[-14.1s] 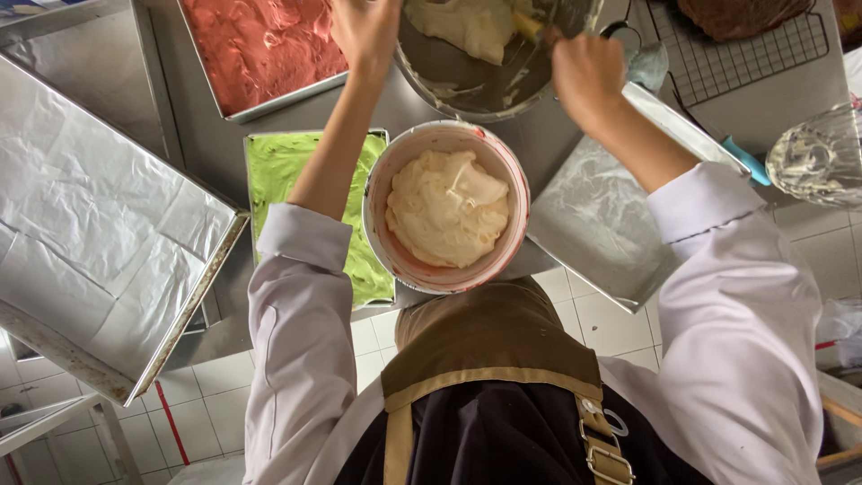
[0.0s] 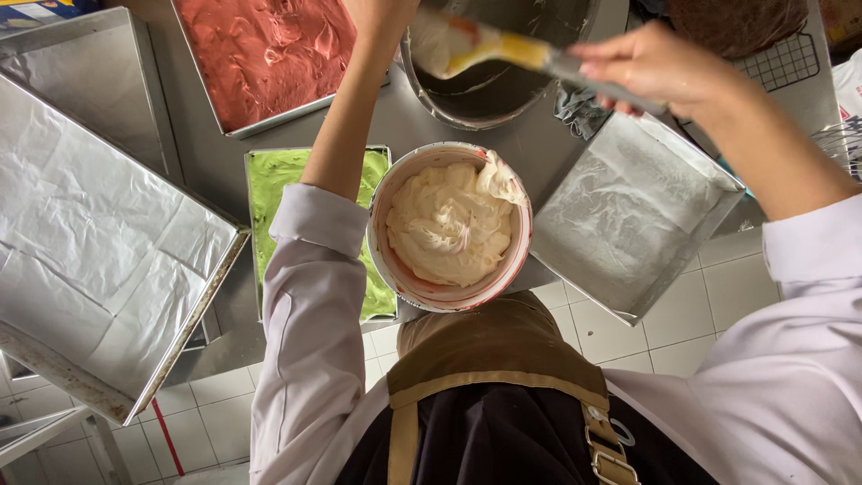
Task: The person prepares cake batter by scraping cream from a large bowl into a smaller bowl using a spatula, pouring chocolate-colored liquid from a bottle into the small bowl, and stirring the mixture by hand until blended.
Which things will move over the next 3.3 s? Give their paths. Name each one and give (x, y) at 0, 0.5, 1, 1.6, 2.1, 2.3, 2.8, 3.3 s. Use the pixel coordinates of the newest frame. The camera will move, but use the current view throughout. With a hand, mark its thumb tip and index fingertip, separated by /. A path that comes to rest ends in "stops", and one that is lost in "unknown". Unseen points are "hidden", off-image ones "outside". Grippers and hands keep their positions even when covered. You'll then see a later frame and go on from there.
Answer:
yellow spatula with grey handle: (525, 53) (535, 81) (487, 61) (453, 55) (422, 49) (428, 1) (436, 22) (424, 31)
large metal mixing bowl: hidden hidden (477, 40) (464, 24) stops
right hand: (588, 69)/(574, 54) (580, 99)/(572, 84) (533, 101)/(513, 100) (501, 98)/(480, 106) (458, 76)/(443, 88) (468, 35)/(450, 53) (480, 71)/(451, 79) (480, 65)/(453, 75)

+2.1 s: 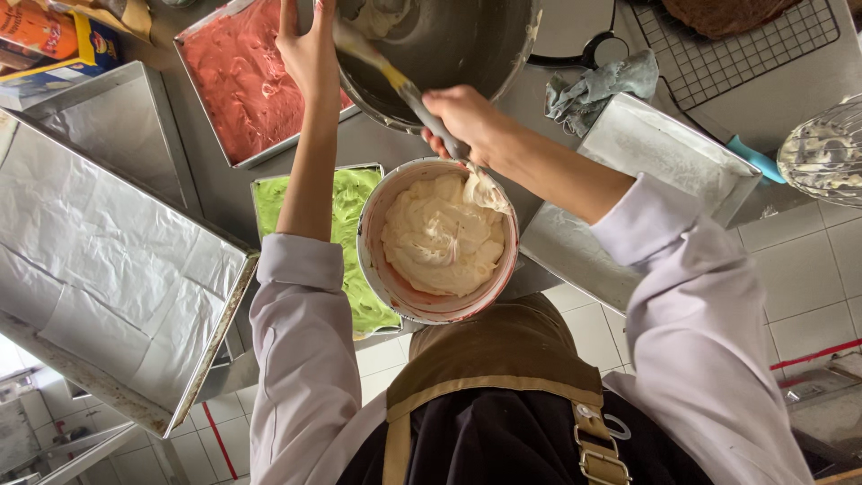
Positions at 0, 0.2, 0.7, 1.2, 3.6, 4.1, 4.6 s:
yellow spatula with grey handle: (395, 77) (392, 33) (395, 55) (390, 62) (532, 104) (508, 86) (486, 70)
large metal mixing bowl: (434, 48) (430, 45) (430, 41) (434, 42) hidden hidden (473, 46)
right hand: (431, 98)/(420, 109) (433, 60)/(420, 77) (442, 94)/(418, 103) (445, 87)/(423, 98) (582, 119)/(570, 111) unknown

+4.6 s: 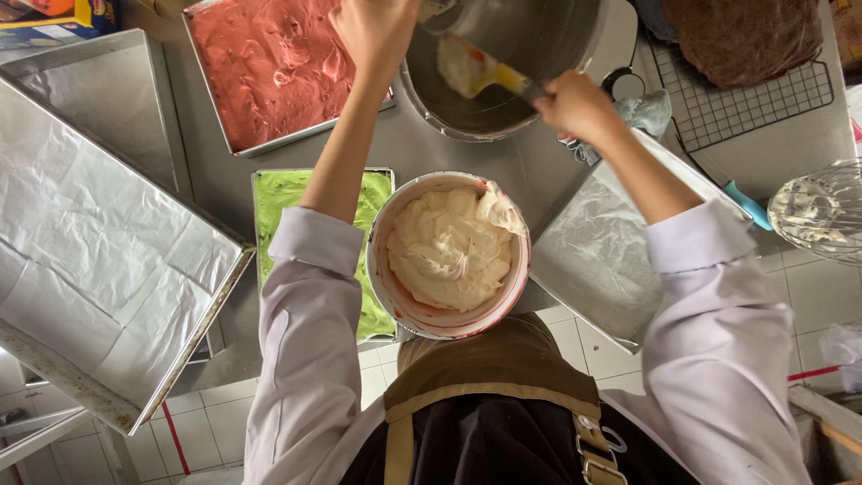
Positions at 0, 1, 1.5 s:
yellow spatula with grey handle: (508, 78) (494, 20) (495, 32)
left hand: outside/(388, 13) (423, 14)/outside (419, 14)/outside
right hand: (538, 104)/(541, 102) (543, 42)/(529, 25) (554, 59)/(541, 40)

